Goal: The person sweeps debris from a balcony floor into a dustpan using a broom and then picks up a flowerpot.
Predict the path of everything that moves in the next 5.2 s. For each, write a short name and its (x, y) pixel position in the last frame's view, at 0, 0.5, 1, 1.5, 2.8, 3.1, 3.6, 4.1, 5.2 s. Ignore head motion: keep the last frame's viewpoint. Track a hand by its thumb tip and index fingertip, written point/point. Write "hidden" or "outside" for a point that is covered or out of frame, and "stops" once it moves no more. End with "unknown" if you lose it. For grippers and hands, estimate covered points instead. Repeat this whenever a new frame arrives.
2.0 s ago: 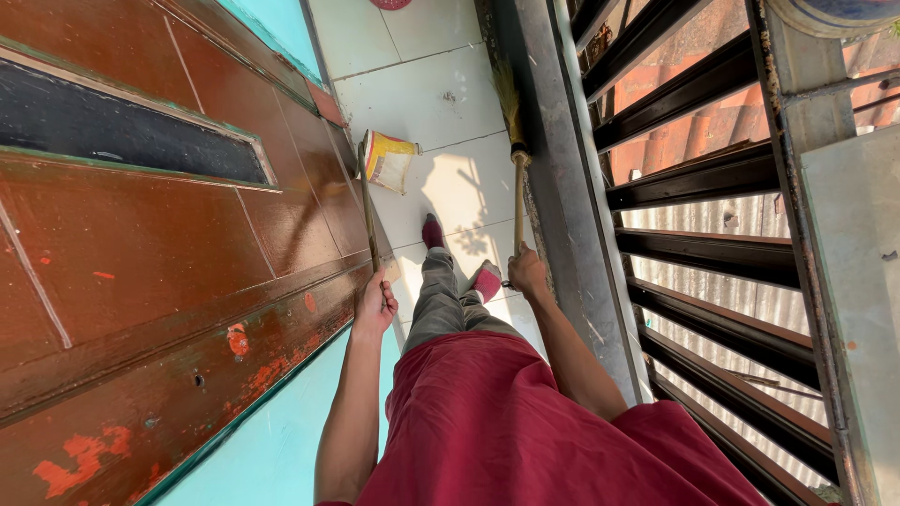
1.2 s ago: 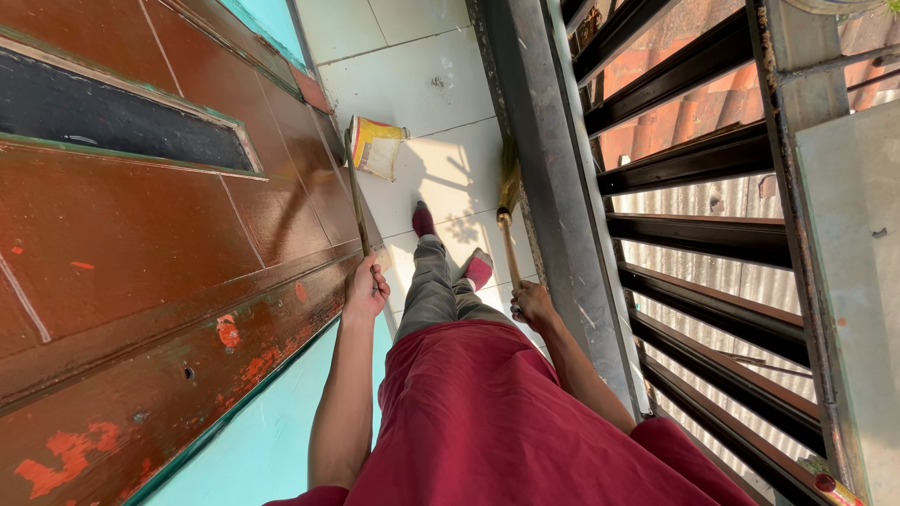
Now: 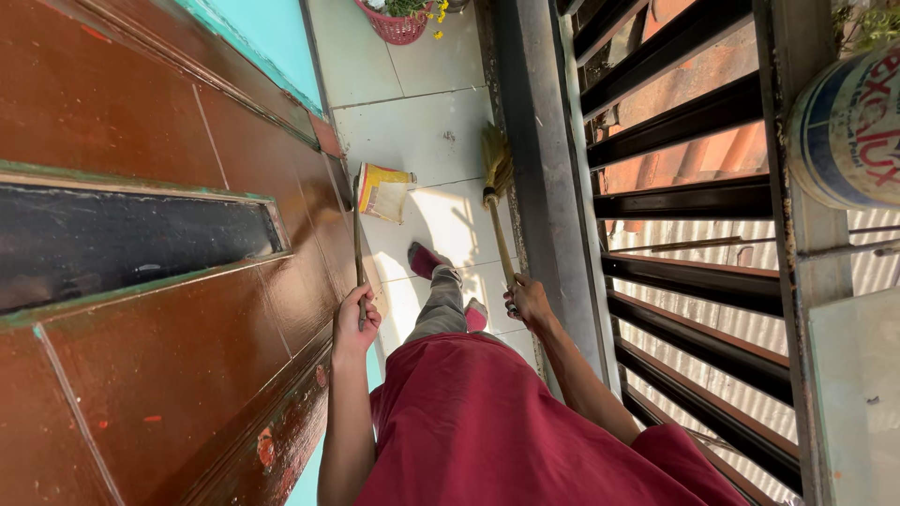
straw broom with long handle: (489, 195) (482, 164) (461, 125) (396, 219) (481, 176) (463, 153) (480, 149) (486, 153) (464, 106)
yellow and white long-handled dustpan: (382, 193) (361, 183) (347, 131) (317, 12) (361, 104) (361, 130) (356, 138) (365, 134) (372, 116)
left hand: (367, 286)/(366, 294) (355, 278)/(353, 285) (357, 264)/(363, 256) (335, 226)/(342, 199) (369, 253)/(374, 243) (368, 251)/(373, 244) (360, 240)/(363, 238) (366, 233)/(368, 233) (367, 217)/(372, 220)
right hand: (514, 289)/(506, 287) (494, 241)/(494, 238) (532, 259)/(531, 244) (479, 264)/(472, 258) (538, 212)/(538, 207) (533, 203)/(529, 197) (592, 233)/(591, 232) (499, 226)/(499, 233) (510, 199)/(509, 202)

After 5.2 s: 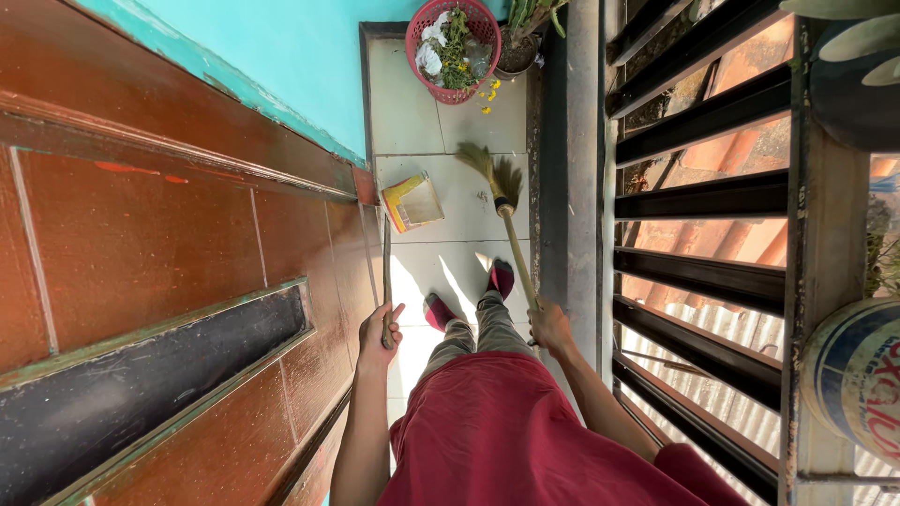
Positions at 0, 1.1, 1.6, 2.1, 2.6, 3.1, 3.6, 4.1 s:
straw broom with long handle: (503, 207) (443, 142) (446, 194) (503, 157) (491, 209) (534, 213) (496, 235) (415, 229)
yellow and white long-handled dustpan: (411, 202) (406, 208) (401, 250) (412, 209) (409, 191) (431, 212) (410, 221) (373, 171)
left hand: (387, 304)/(391, 303) (420, 338)/(427, 332) (415, 375)/(424, 374) (414, 337)/(422, 333) (422, 329)/(426, 318) (427, 329)/(434, 329) (392, 342)/(400, 340) (356, 351)/(370, 331)
right hand: (532, 311)/(530, 310) (512, 254)/(510, 235) (516, 248)/(517, 241) (565, 279)/(571, 261) (548, 289)/(546, 288) (554, 301)/(552, 311) (519, 343)/(512, 346) (484, 323)/(482, 342)

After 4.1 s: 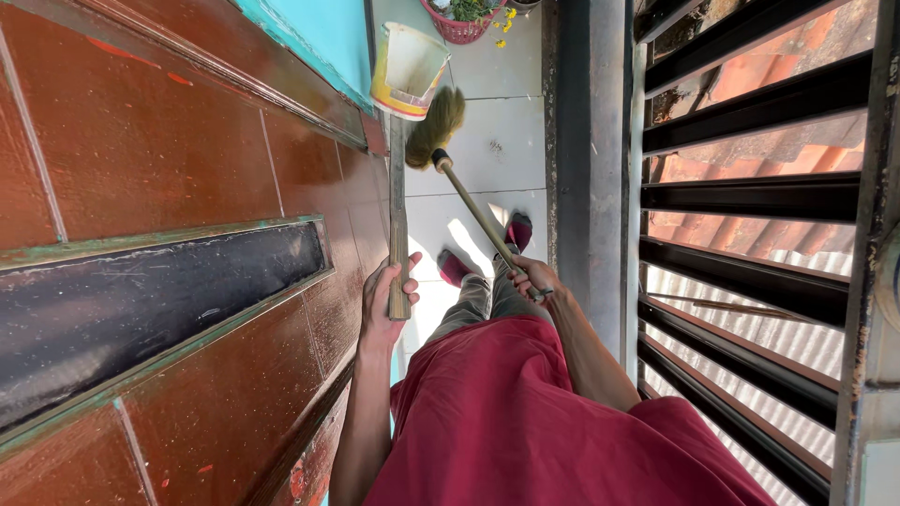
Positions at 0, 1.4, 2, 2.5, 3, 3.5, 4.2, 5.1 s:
straw broom with long handle: (442, 160) (530, 186) (532, 179) (512, 101) (520, 179) (539, 162) (497, 161) (515, 149)
yellow and white long-handled dustpan: (406, 74) (413, 128) (406, 147) (416, 161) (425, 161) (445, 141) (462, 149) (451, 146)
left hand: (395, 268)/(407, 251) (395, 281)/(406, 272) (395, 276)/(403, 275) (414, 278)/(420, 279) (425, 275)/(428, 275) (435, 260)/(427, 252) (452, 256)/(445, 260) (445, 253)/(449, 261)
right hand: (515, 256)/(514, 275) (577, 233)/(576, 225) (645, 239)/(642, 231) (567, 191)/(567, 180) (571, 270)/(571, 262) (544, 259)/(542, 251) (522, 236)/(519, 228) (595, 263)/(589, 253)

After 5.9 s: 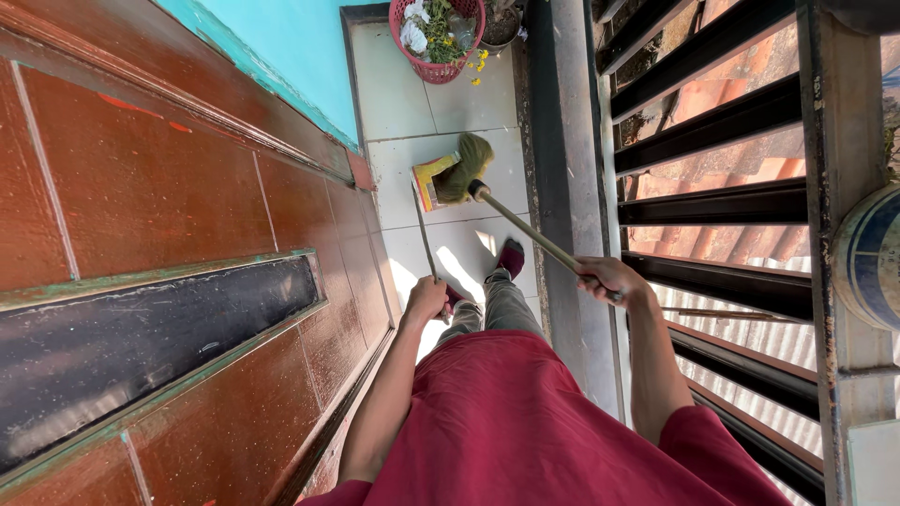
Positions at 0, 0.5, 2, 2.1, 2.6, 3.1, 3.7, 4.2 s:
straw broom with long handle: (478, 190) (497, 165) (515, 211) (510, 214) (484, 199) (516, 220) (525, 243) (519, 249)
yellow and white long-handled dustpan: (436, 183) (440, 180) (448, 154) (452, 149) (457, 144) (435, 142) (452, 152) (447, 157)
left hand: (441, 282)/(444, 287) (444, 283)/(446, 287) (426, 268)/(417, 264) (424, 267)/(415, 263) (426, 267)/(415, 253) (411, 276)/(399, 254) (439, 279)/(424, 259) (430, 283)/(416, 263)
right hand: (580, 265)/(567, 258) (511, 249)/(514, 244) (552, 300)/(546, 294) (556, 301)/(549, 298) (545, 293)/(542, 282) (590, 321)/(590, 307) (560, 329)/(558, 327) (560, 333)/(556, 319)

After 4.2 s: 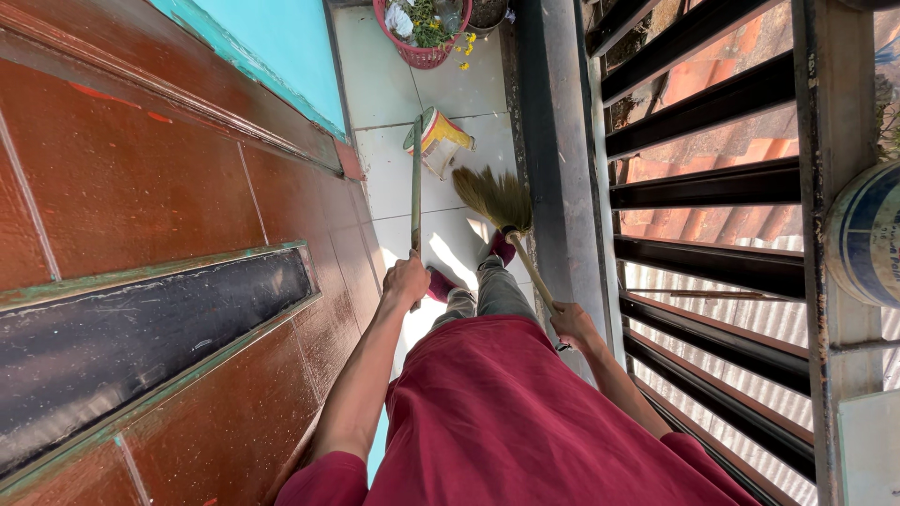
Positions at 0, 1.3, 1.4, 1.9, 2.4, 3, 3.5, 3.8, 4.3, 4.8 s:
straw broom with long handle: (512, 235) (502, 229) (501, 228) (502, 222) (480, 198) (503, 151) (520, 119) (524, 113) (509, 70) (487, 130)
yellow and white long-handled dustpan: (437, 142) (438, 132) (440, 131) (438, 134) (439, 136) (398, 90) outside outside outside outside
left hand: (423, 270)/(409, 250) (436, 291)/(425, 262) (438, 290)/(426, 263) (444, 290)/(428, 257) (442, 277)/(427, 253) (388, 266)/(392, 245) (419, 181)/(392, 147) (428, 165)/(417, 171) (413, 174)/(407, 187) (420, 262)/(414, 269)
right hand: (554, 317)/(549, 303) (534, 302)/(534, 293) (533, 300)/(534, 291) (564, 320)/(558, 306) (528, 289)/(522, 280) (580, 274)/(580, 260) (570, 235)/(574, 224) (576, 224)/(579, 213) (545, 168)/(546, 151) (549, 213)/(542, 204)

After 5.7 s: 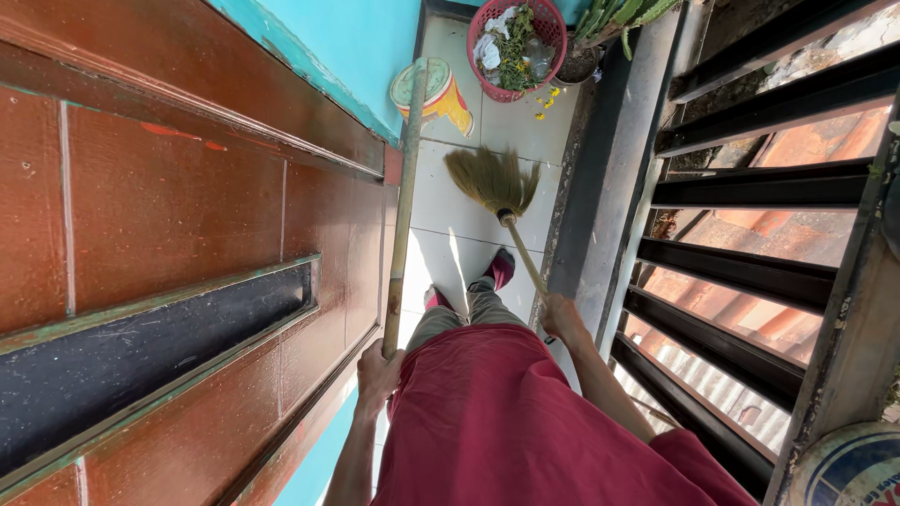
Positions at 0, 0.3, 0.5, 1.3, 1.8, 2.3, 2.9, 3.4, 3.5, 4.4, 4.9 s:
straw broom with long handle: (506, 218) (497, 195) (458, 186) (473, 258) (483, 298) (501, 299) (483, 326) (482, 267) (513, 243) (541, 197) (531, 169)
yellow and white long-handled dustpan: (430, 96) (417, 87) (421, 74) (449, 139) (421, 191) (402, 220) (409, 224) (396, 223) (399, 219) (414, 202) (421, 198)
left hand: (400, 352)/(397, 355) (391, 352)/(388, 357) (389, 354)/(383, 360) (380, 367)/(376, 368) (388, 376)/(386, 381) (384, 371)/(385, 377) (387, 346)/(379, 355) (374, 331)/(377, 344) (370, 322)/(382, 336) (375, 313)/(382, 314) (402, 319)/(399, 305)
right hand: (548, 310)/(544, 295) (540, 333)/(544, 310) (509, 325)/(509, 302) (517, 380)/(518, 362) (533, 369)/(532, 357) (564, 448)/(567, 436) (477, 381)/(474, 380) (490, 373)/(494, 381) (508, 364)/(502, 362) (525, 329)/(532, 313) (542, 250)/(543, 241)

